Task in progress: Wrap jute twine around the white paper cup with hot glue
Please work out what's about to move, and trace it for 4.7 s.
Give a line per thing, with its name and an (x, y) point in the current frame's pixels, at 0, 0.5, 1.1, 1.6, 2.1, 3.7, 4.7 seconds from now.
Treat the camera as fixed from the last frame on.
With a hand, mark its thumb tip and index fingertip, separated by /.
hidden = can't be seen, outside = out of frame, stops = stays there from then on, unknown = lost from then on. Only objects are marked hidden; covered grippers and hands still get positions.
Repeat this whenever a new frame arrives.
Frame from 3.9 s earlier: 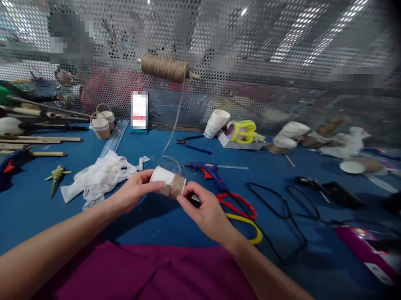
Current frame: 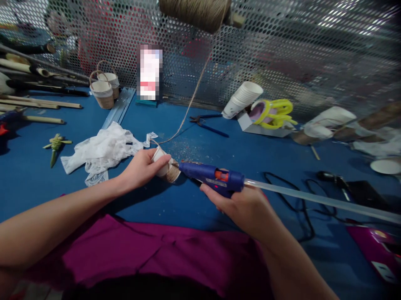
blue hot glue gun: hidden (216, 178) (215, 180) (215, 181) (215, 182) (216, 184) (212, 188)

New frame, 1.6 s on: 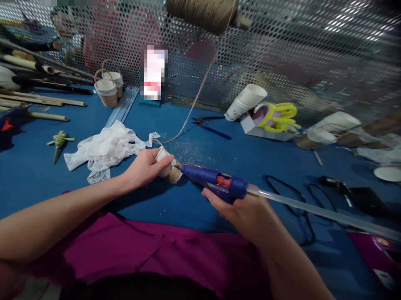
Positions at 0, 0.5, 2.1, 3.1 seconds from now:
right hand: (207, 189)/(210, 201) (207, 189)/(209, 199) (206, 195)/(207, 200) (207, 195)/(202, 196)

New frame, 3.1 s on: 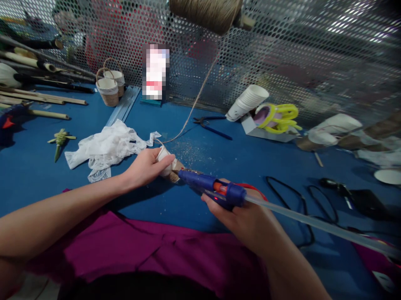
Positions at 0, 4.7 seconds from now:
blue hot glue gun: (216, 189) (225, 180)
right hand: (207, 195)/(202, 196) (213, 189)/(213, 200)

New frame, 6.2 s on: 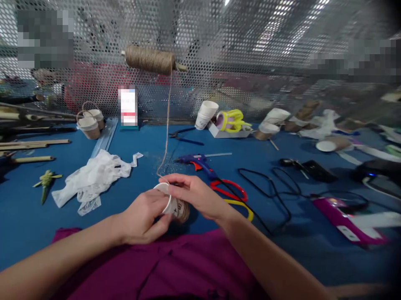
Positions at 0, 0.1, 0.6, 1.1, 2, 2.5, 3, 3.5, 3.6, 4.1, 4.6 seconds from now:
white paper cup partly wrapped in twine: (174, 204) (175, 207) (170, 199) (171, 201) (171, 200) (170, 200) (160, 181) (165, 180) (165, 182) (157, 185) (155, 184)
jute twine strand: (168, 133) (169, 134) (172, 140) (168, 141) (169, 136) (168, 135) (164, 125) stops
left hand: (169, 214)/(174, 220) (170, 215)/(172, 223) (165, 194)/(171, 199) (165, 196)/(172, 201) (163, 198)/(168, 207) (163, 197)/(168, 204) (155, 172)/(161, 172) (163, 185)/(170, 177) (164, 185)/(170, 179) (158, 169)/(157, 180) (157, 176)/(157, 181)
right hand: (164, 188)/(158, 184) (166, 186)/(165, 185) (186, 172)/(189, 171) (182, 170)/(184, 171) (176, 176)/(177, 180) (171, 179)/(173, 184) (167, 188)/(171, 176) (180, 173)/(181, 178) (179, 177)/(182, 182) (168, 195)/(170, 199) (200, 166)/(203, 165)

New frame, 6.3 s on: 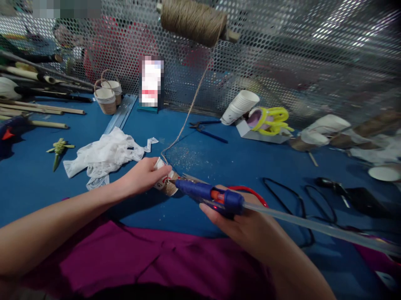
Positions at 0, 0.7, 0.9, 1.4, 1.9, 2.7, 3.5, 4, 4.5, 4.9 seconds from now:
blue hot glue gun: (212, 197) (212, 198) (212, 198) (216, 191) (217, 189) hidden (218, 190) (216, 194) (214, 196) (213, 198)
right hand: (202, 205)/(203, 206) (203, 206)/(202, 208) (202, 206)/(200, 206) (204, 200)/(207, 208) (205, 199)/(219, 215) unknown

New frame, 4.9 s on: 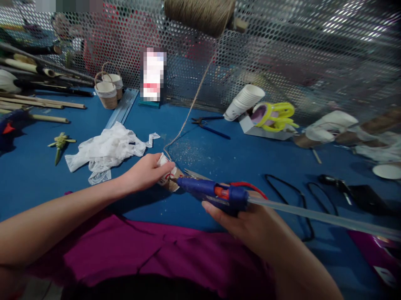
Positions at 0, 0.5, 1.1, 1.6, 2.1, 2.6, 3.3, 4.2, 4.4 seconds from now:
blue hot glue gun: (216, 193) (217, 192) (222, 183) (221, 179) (222, 178) (223, 177) (225, 179) (222, 185) (222, 180)
right hand: (206, 201)/(203, 201) (205, 199)/(202, 199) (209, 193)/(224, 210) (208, 195)/(212, 202) (208, 186)/(220, 201) (207, 185)/(218, 202) (208, 188)/(219, 203) (208, 196)/(228, 215) (210, 195)/(217, 202)

